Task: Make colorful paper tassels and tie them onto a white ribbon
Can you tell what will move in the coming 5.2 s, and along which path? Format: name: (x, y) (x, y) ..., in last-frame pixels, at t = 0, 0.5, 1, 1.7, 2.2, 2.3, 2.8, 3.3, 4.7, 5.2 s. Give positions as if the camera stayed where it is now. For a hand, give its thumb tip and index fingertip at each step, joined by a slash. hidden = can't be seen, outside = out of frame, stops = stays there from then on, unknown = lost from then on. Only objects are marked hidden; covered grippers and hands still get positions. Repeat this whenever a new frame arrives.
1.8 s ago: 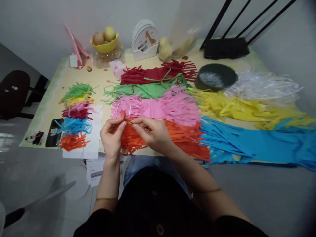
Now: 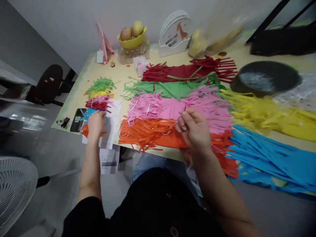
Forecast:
white ribbon with needle: (180, 122) (175, 120) (162, 114) (164, 113) (164, 114) (165, 114) (169, 117) (175, 118) (171, 110) (170, 111)
blue paper tassel: (92, 115) (90, 104) (146, 121) (151, 123) (152, 123) (152, 123) (158, 124) (143, 122) (167, 125) (167, 125)
dark red paper tassel: (99, 105) (99, 105) (99, 105) (99, 105) (99, 105) (99, 105) (99, 105) (99, 105) (155, 122) (158, 122)
left hand: (106, 116)/(109, 116) (77, 91)/(79, 95) (150, 110)/(145, 105) (157, 112)/(154, 108) (157, 112)/(155, 109) (158, 112)/(155, 109) (163, 118)/(164, 115) (156, 128)/(156, 126) (162, 108)/(160, 102) (162, 108)/(159, 103)
right hand: (181, 114)/(183, 115) (177, 114)/(177, 116) (161, 117)/(159, 115) (164, 117)/(162, 118) (164, 117)/(163, 119) (165, 117)/(164, 119) (166, 116)/(164, 109) (180, 108)/(181, 111) (171, 112)/(170, 116) (170, 113)/(170, 117)

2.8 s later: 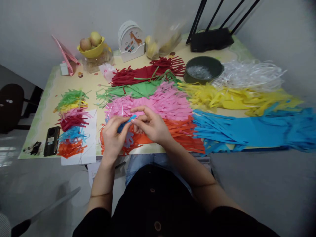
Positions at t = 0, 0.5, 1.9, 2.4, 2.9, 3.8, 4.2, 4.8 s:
white ribbon with needle: (135, 121) (142, 120) (134, 115) (135, 115) (134, 113) (149, 117) (146, 113) (131, 109)
blue paper tassel: (126, 130) (119, 130) (134, 128) stops
dark red paper tassel: (74, 121) (74, 121) (124, 127) (126, 127) (130, 126) (114, 128) (127, 133) (127, 133)
pink paper tassel: (75, 113) (75, 113) (75, 113) (75, 113) (75, 113) (75, 113) (78, 117) (123, 117)
left hand: (130, 123)/(131, 120) (132, 132)/(132, 130) (128, 114)/(126, 109) (128, 114)/(125, 110) (130, 114)/(130, 112) (131, 125)/(130, 127) (90, 100)/(85, 105) (127, 112)/(123, 107)
right hand: (131, 121)/(130, 114) (142, 111)/(146, 112) (134, 116)/(136, 120) (135, 117)/(136, 120) (133, 115)/(137, 117) (151, 103)/(156, 104) (144, 109)/(147, 110) (131, 113)/(129, 114)

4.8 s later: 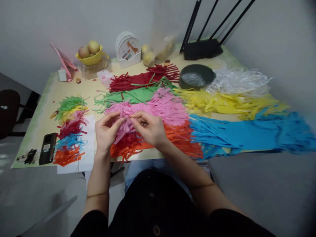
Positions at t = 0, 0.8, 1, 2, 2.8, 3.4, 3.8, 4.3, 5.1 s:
white ribbon with needle: (130, 117) (133, 121) (133, 124) (146, 117) (129, 116) (131, 115) (132, 115) (134, 119) (144, 118)
pink paper tassel: (123, 126) (132, 124) (123, 125) stops
yellow paper tassel: (72, 113) (72, 113) (72, 113) (74, 108) (103, 119) (103, 119) (104, 120) (105, 122) (117, 132)
green paper tassel: (72, 104) (72, 104) (72, 104) (72, 104) (72, 104) (72, 104) (72, 104) (72, 104) (89, 102)
left hand: (127, 119)/(123, 115) (129, 123)/(130, 121) (132, 129)/(132, 128) (81, 106)/(79, 108) (122, 118)/(117, 120) (122, 118)/(118, 120) (122, 118)/(118, 120) (130, 126)/(130, 129) unknown
right hand: (130, 120)/(128, 121) (130, 121)/(129, 113) (132, 125)/(133, 125) (144, 112)/(147, 114) (128, 117)/(133, 121) (130, 116)/(135, 120) (130, 116)/(135, 120) (129, 119)/(133, 119) (142, 115)/(143, 118)

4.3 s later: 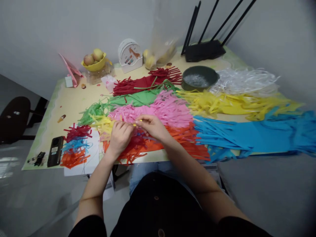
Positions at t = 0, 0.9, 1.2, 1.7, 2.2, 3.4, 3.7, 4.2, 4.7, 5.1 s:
white ribbon with needle: (137, 122) (147, 120) (144, 118) (141, 118) (149, 124) (130, 129) (133, 127) (138, 130) (152, 130) (148, 130)
yellow paper tassel: (110, 125) (121, 134) (121, 134) (121, 134) hidden hidden hidden hidden hidden hidden
green paper tassel: (92, 112) (99, 108) (102, 106) (135, 127) (131, 134) (134, 129) stops
orange paper tassel: (74, 159) (74, 159) (74, 159) (74, 159) (74, 159) (114, 133) (120, 132) (121, 136) (126, 149) (126, 149)
right hand: (133, 121)/(137, 122) (145, 117)/(146, 121) (142, 118)/(143, 118) (140, 120)/(141, 123) (147, 121)/(149, 121) (131, 133)/(129, 132) (132, 130)/(132, 132) (136, 132)/(137, 131) (152, 118)/(156, 118) (147, 122)/(150, 122)

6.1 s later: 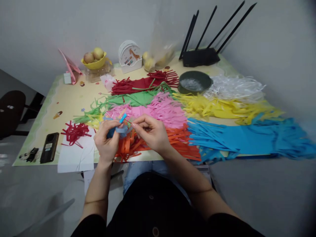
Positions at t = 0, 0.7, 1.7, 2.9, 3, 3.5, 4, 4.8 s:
white ribbon with needle: (132, 123) (134, 125) (127, 125) (129, 123) (128, 124) (133, 135) (141, 129) (154, 120)
blue paper tassel: (118, 128) (123, 130) (128, 137) stops
dark red paper tassel: (76, 132) (76, 132) (105, 124) (118, 136) (119, 135) (125, 138) (133, 142) (127, 140)
left hand: (121, 126)/(120, 126) (128, 133)/(133, 133) (101, 125)/(100, 120) (119, 127)/(120, 126) (121, 129)/(121, 128) (127, 134)/(127, 134) (136, 143)/(133, 144) (108, 107)/(109, 105)
right hand: (131, 125)/(134, 128) (130, 127)/(131, 125) (126, 127)/(126, 128) (127, 126)/(127, 125) (127, 129)/(126, 124) (132, 137)/(125, 128) (143, 126)/(145, 126) (157, 113)/(157, 114)

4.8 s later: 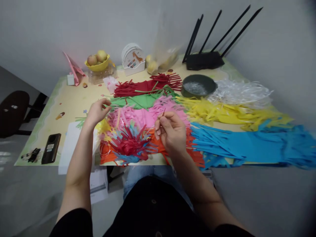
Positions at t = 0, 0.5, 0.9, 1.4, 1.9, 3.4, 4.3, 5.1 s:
white ribbon with needle: (159, 125) (157, 126) (153, 128) (157, 125) (135, 114) (131, 117) (144, 120) (128, 124)
pink paper tassel: (110, 130) (110, 130) (110, 133) (88, 127) (122, 122) (122, 120) (123, 127) (117, 128)
yellow paper tassel: (103, 126) (92, 129) (86, 136) (86, 136) (86, 136) (86, 136) (86, 136) (97, 130)
left hand: (111, 109)/(112, 107) (91, 133)/(92, 131) (112, 135)/(110, 136) (78, 120)/(74, 122) (117, 135)/(122, 134) (125, 118)/(122, 116) (129, 134)/(130, 132) (91, 126)/(90, 121)
right hand: (161, 118)/(162, 118) (160, 115)/(164, 116) (156, 117)/(159, 117) (159, 113)/(162, 114) (132, 114)/(133, 112) (130, 121)/(133, 122) (143, 110)/(147, 111) (128, 125)/(130, 125)

